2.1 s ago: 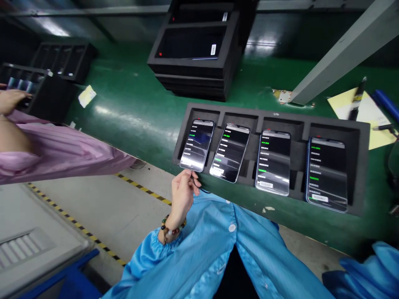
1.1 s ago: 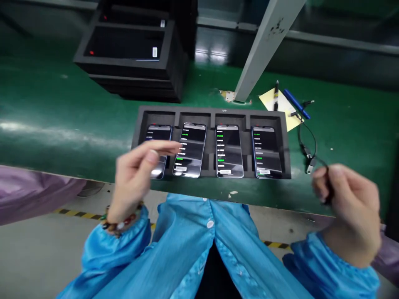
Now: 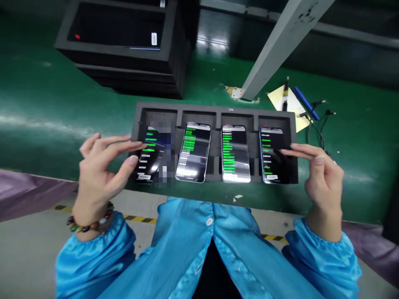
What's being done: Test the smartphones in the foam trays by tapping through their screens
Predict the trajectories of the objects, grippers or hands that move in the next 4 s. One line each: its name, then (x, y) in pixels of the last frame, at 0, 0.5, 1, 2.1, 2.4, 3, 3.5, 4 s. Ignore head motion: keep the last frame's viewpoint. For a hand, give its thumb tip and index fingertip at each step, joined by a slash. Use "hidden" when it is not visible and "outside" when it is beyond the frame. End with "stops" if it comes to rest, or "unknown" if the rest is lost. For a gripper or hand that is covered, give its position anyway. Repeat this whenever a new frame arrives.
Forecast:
left hand: (139, 157)/(144, 147) (145, 156)/(148, 146) (184, 170)/(188, 153) (228, 177)/(237, 157) (224, 169)/(238, 149) (127, 163)/(141, 152) (122, 176)/(142, 167) (126, 172)/(143, 163)
right hand: (314, 159)/(287, 154) (302, 155)/(283, 146) (297, 152)/(281, 142) (303, 165)/(284, 154) (277, 177)/(261, 165) (215, 173)/(198, 165) (215, 171)/(199, 163) (224, 167)/(209, 159)

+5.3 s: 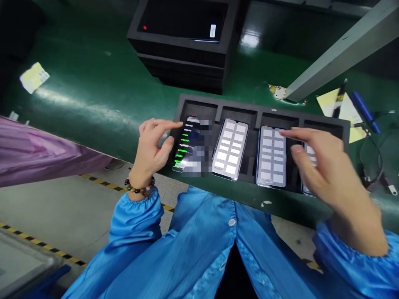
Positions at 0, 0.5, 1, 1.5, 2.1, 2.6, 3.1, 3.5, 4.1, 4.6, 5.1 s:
black foam tray with four slots: (256, 145) (251, 146) (255, 154) stops
smartphone: (190, 145) (189, 146) (194, 137) (201, 143) stops
smartphone: (314, 169) (316, 166) (327, 165) (317, 164) stops
left hand: (175, 139)/(181, 128) (165, 144)/(169, 145) (163, 145)/(169, 154) (190, 131)/(196, 124) (184, 158)/(193, 147) (176, 183)/(183, 179) (189, 186)/(203, 181) (192, 174)/(207, 164) (200, 143)/(212, 130) (196, 152)/(210, 144) (198, 149)/(208, 142)
right hand: (293, 153)/(280, 136) (350, 166)/(332, 175) (349, 198)/(344, 191) (256, 145)/(243, 134) (237, 170)/(222, 158) (238, 191)/(229, 191) (259, 190)/(251, 191) (258, 174)/(249, 170) (256, 147)/(249, 133) (256, 171)/(245, 160) (256, 161)/(247, 149)

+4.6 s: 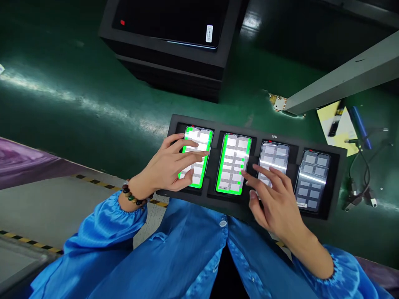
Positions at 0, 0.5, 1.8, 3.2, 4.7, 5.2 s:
left hand: (190, 169)/(205, 161) (193, 166)/(204, 158) (190, 161)/(197, 155) (177, 198)/(182, 196) (191, 186)/(198, 179) (182, 177)/(187, 171)
right hand: (253, 191)/(242, 180) (253, 179)/(245, 168) (244, 170)/(233, 153) (251, 201)/(244, 198) (236, 190)/(224, 182) (234, 183)/(225, 178)

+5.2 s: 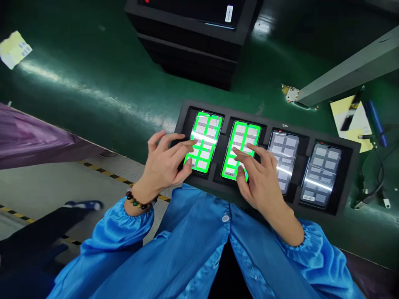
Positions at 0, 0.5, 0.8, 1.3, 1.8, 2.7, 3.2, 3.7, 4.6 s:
left hand: (190, 159)/(195, 153) (187, 155)/(192, 149) (209, 156)/(214, 150) (201, 147)/(205, 141) (192, 139)/(196, 134) (201, 138)/(203, 132) (212, 144)/(214, 138) (196, 165)/(201, 161) (272, 152)/(277, 140)
right hand: (241, 169)/(232, 163) (263, 170)/(254, 161) (240, 161)/(229, 146) (256, 153)/(248, 141) (264, 154)/(255, 143) (269, 155)/(262, 143) (267, 177)/(261, 167) (261, 180)/(254, 173) (340, 163)/(331, 149)

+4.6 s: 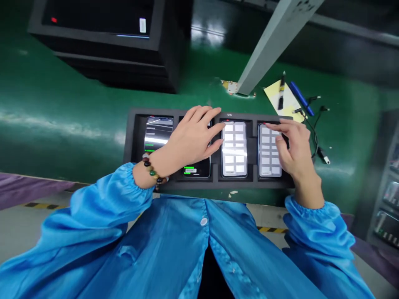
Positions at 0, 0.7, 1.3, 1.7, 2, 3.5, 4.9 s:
left hand: (221, 141)/(224, 130) (225, 164)/(225, 150) (224, 187)/(228, 176) (234, 187)/(239, 175) (238, 185)/(247, 173) (223, 141)/(225, 125) (230, 181)/(238, 172)
right hand: (278, 137)/(271, 128) (272, 164)/(263, 156) (277, 186)/(269, 185) (293, 186)/(284, 183) (297, 184)/(289, 181) (269, 141)/(261, 130) (288, 185)/(279, 182)

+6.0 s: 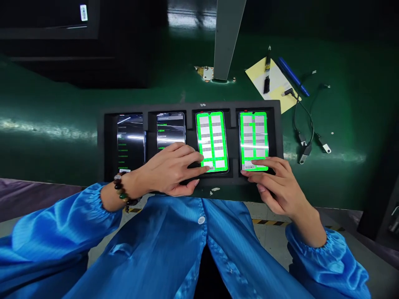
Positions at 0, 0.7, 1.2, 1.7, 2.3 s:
left hand: (197, 178)/(207, 169) (192, 162)/(200, 153) (203, 162)/(213, 150) (205, 163)/(213, 150) (193, 155)/(198, 142)
right hand: (259, 183)/(248, 182) (273, 168)/(261, 161) (269, 162)/(258, 152) (254, 162)/(240, 152) (252, 155)/(240, 144)

